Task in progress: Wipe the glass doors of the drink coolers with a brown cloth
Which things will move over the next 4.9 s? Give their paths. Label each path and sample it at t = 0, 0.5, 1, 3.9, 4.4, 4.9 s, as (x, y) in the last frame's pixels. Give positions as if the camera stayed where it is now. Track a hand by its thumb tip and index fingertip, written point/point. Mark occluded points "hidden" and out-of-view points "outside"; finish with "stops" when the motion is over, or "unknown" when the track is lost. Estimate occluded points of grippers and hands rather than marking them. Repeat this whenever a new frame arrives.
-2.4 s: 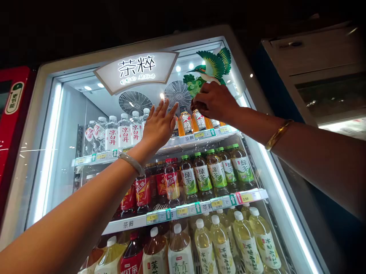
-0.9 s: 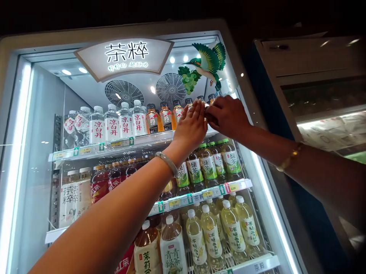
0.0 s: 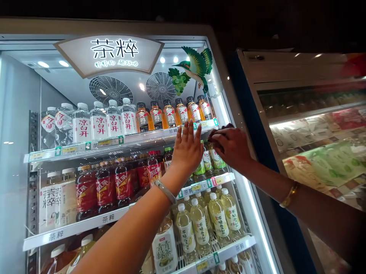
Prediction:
brown cloth: (219, 135) (217, 145) (221, 155) hidden (143, 215) (134, 229)
left hand: (202, 144)/(202, 125) (203, 158)/(202, 138) (204, 162)/(203, 142) (149, 210)/(143, 185) (126, 223)/(122, 197) (108, 242)/(104, 214)
right hand: (215, 143)/(212, 137) (207, 155)/(204, 150) (214, 168)/(207, 163) unknown

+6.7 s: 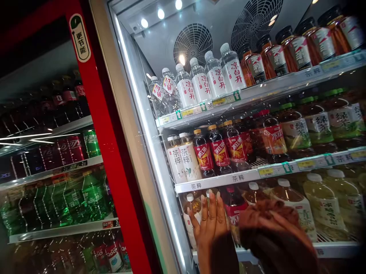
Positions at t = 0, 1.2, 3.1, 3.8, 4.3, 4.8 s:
brown cloth: (265, 218) (216, 216) (220, 249) (244, 240) (264, 234) (279, 233)
left hand: (220, 216)/(219, 196) (190, 232)/(191, 216) unknown
right hand: (256, 242)/(251, 236) (213, 242)/(203, 234) outside/(210, 272) (238, 265)/(230, 264) (257, 262)/(252, 259) (272, 260)/(268, 256)

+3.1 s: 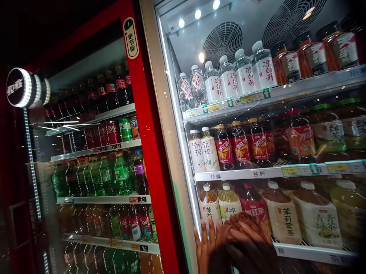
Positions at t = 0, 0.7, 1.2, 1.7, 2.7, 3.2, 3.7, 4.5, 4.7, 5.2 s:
brown cloth: (239, 230) (264, 225) (285, 223) (301, 223) (345, 225) outside outside outside outside outside
right hand: (239, 254)/(229, 246) (255, 245)/(249, 241) (276, 246)/(272, 241) (292, 246)/(288, 240) (340, 253)/(335, 245) (363, 248)/(361, 240) outside outside outside outside

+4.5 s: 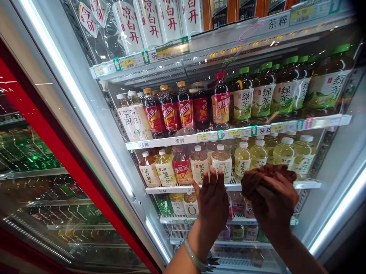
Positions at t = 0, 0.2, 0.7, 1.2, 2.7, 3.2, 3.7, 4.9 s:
brown cloth: (264, 179) (257, 175) (276, 180) (298, 181) (362, 186) (357, 198) hidden (310, 201)
left hand: (220, 189)/(221, 172) (229, 191)/(232, 174) (245, 193)/(248, 175) (265, 193)/(267, 174) (317, 192)/(330, 172) (301, 199)/(315, 180) (293, 203)/(302, 183) (273, 201)/(277, 182)
right hand: (250, 190)/(251, 187) (245, 189)/(244, 185) (264, 192)/(266, 190) (281, 195)/(285, 193) (345, 191)/(353, 188) (337, 200)/(350, 199) unknown

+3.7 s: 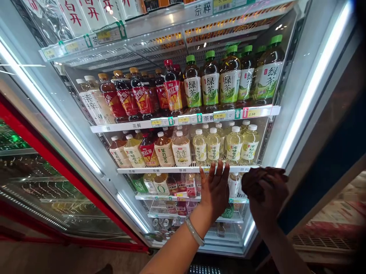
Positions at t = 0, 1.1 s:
left hand: (221, 181)/(227, 165) (207, 180)/(208, 164)

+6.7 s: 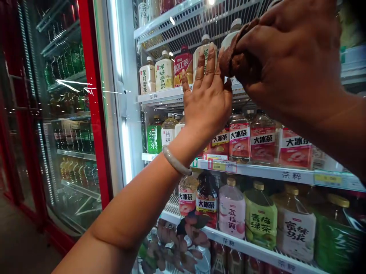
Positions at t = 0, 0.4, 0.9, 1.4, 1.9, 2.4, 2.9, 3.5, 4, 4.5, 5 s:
brown cloth: (277, 9) (266, 36) (249, 53) (235, 85) (208, 103) (185, 115) (163, 125) (153, 140) (167, 156) (199, 152) (274, 147)
left hand: (222, 88)/(229, 45) (222, 91)/(218, 60) (217, 98)/(214, 69) (201, 111)/(203, 85) (187, 120)/(185, 95) (162, 124)/(155, 104) (151, 143)/(149, 123) (149, 145)/(147, 126) (162, 161)/(158, 143) (191, 168)/(186, 143) (229, 161)/(226, 134)

